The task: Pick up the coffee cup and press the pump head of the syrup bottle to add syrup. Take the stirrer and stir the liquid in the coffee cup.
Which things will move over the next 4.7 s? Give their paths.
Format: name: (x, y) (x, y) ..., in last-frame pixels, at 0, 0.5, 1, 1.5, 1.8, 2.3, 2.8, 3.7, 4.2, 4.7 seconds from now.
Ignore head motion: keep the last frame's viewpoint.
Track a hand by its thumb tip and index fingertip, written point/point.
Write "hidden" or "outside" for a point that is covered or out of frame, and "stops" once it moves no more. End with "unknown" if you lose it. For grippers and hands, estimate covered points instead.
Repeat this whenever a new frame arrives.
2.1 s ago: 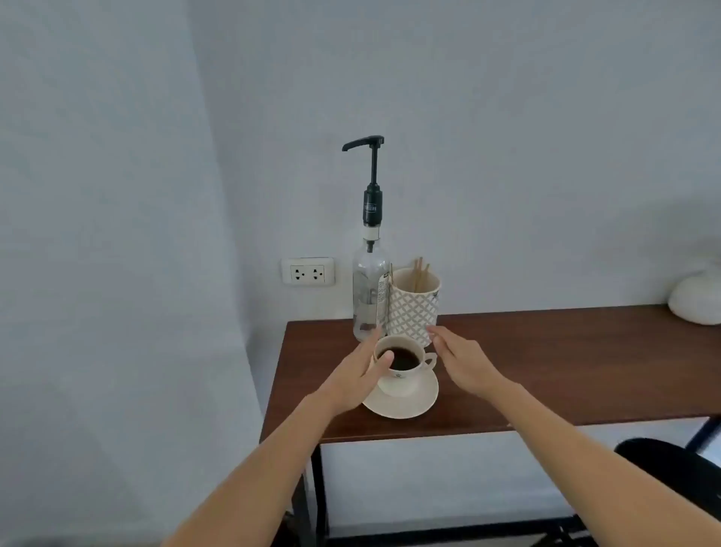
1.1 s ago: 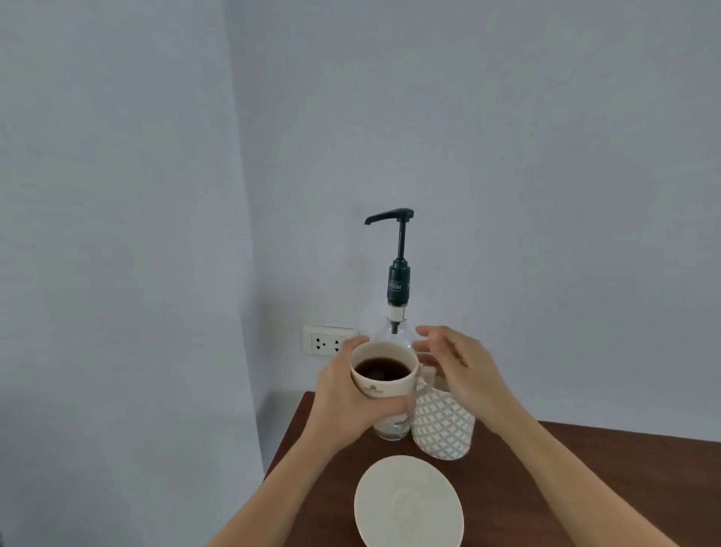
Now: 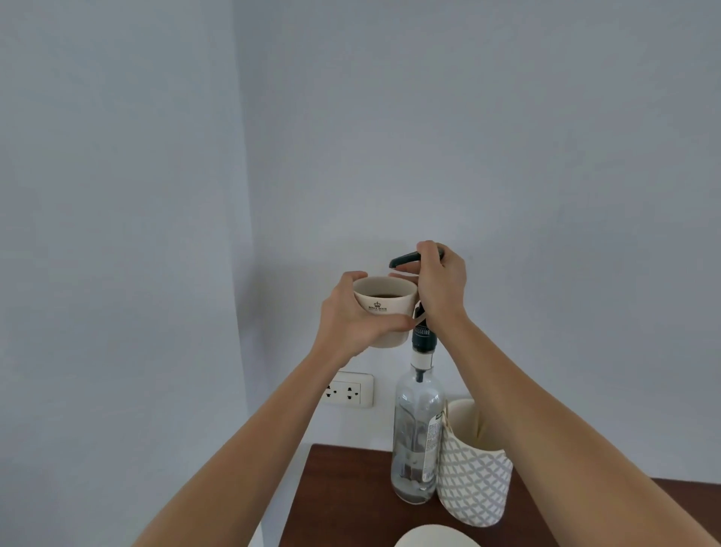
white coffee cup: (385, 308) (385, 309) (388, 305) (386, 303) (386, 305) (386, 307) (388, 314) (453, 533) outside outside
left hand: (413, 321)/(369, 275) (413, 321)/(369, 276) (416, 315)/(372, 272) (414, 313)/(370, 271) (414, 314)/(369, 272) (415, 316)/(371, 276) (421, 327)/(374, 280) outside/(438, 485) outside/(444, 527) outside/(441, 520)
right hand: (421, 253)/(410, 263) (424, 256)/(414, 270) (423, 241)/(414, 262) (425, 251)/(415, 269) (425, 253)/(417, 272) (425, 261)/(420, 275) (453, 260)/(448, 274) (487, 508)/(464, 492) outside/(463, 532) (446, 431)/(454, 428)

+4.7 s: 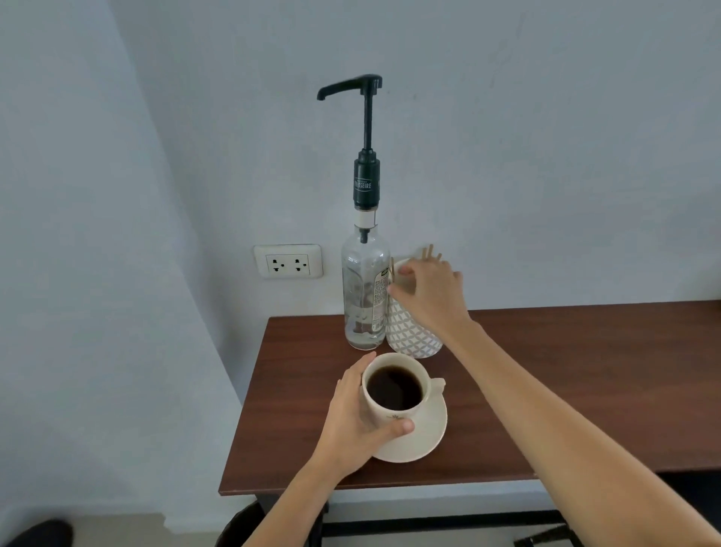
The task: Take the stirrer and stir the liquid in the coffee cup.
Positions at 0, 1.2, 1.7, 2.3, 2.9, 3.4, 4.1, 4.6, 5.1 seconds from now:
wooden stirrer: hidden (408, 373) (409, 354) (399, 356) (395, 363) (427, 356) (411, 351) (414, 356) (398, 364)
right hand: (392, 284)/(400, 282) (422, 341)/(415, 362) (423, 321)/(422, 343) (410, 322)/(408, 344) (403, 325)/(409, 350) (428, 315)/(437, 344) (420, 319)/(420, 345) (423, 321)/(423, 347) (410, 327)/(409, 351)

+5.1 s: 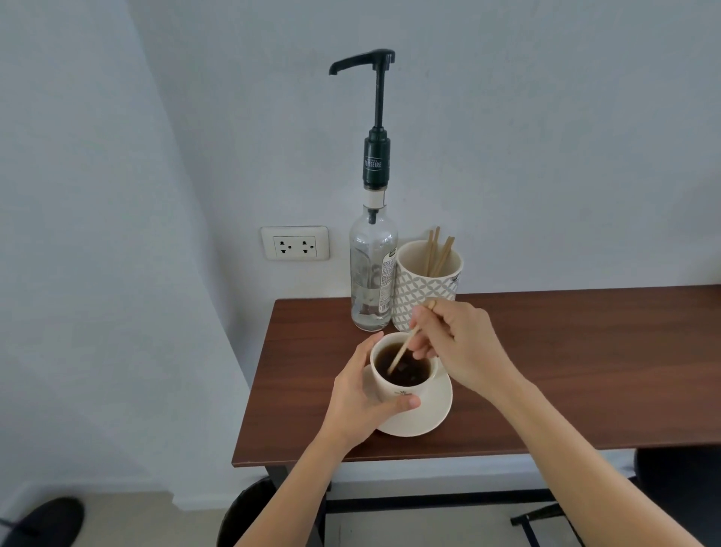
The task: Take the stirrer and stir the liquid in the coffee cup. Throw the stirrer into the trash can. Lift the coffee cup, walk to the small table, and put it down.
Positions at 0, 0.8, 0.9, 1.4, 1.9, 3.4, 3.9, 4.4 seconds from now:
white coffee cup: (403, 369) (403, 369) (403, 369) (403, 369) (403, 369) (403, 369) (404, 377) (410, 419)
white saucer: (410, 401) (410, 401) (410, 401) (410, 401) (410, 401) (410, 401) (402, 403) (407, 443)
wooden stirrer: (408, 342) (446, 316) (447, 335) (475, 317) (202, 396) hidden hidden hidden
left hand: (418, 399)/(392, 337) (418, 401)/(392, 339) (421, 400)/(392, 338) (350, 347)/(354, 329) (152, 349)/(124, 341) (371, 397)/(342, 348) (392, 415)/(368, 360) (387, 459)/(377, 388)
right hand: (420, 305)/(418, 329) (470, 285)/(459, 307) (475, 291)/(462, 314) (521, 279)/(497, 303) (232, 371)/(214, 394) (467, 399)/(463, 393) (438, 409)/(440, 383) (430, 470)/(447, 427)

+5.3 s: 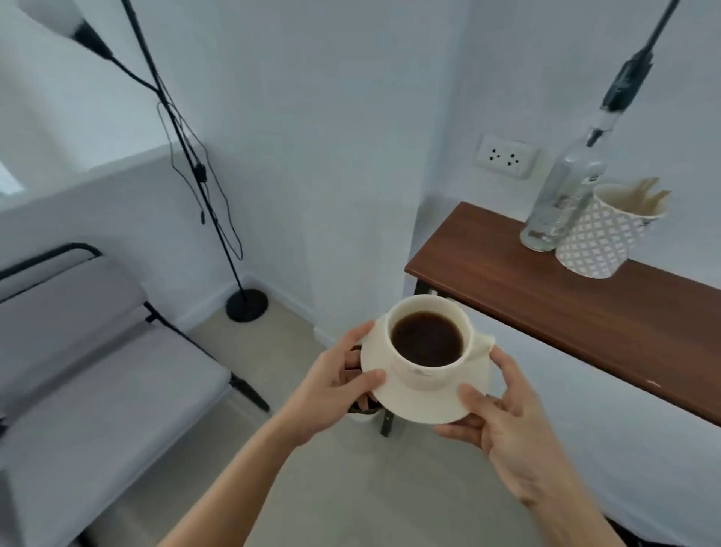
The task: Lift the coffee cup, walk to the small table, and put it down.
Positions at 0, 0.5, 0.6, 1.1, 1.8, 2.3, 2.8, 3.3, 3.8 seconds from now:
white coffee cup: (427, 342) (44, 457) outside outside outside outside outside outside outside
white saucer: (425, 368) (52, 492) outside outside outside outside outside outside outside
left hand: (379, 373)/(377, 324) outside outside outside outside outside outside outside outside
right hand: (458, 390)/(471, 342) (93, 511)/(118, 429) outside/(5, 466) outside outside outside outside outside outside

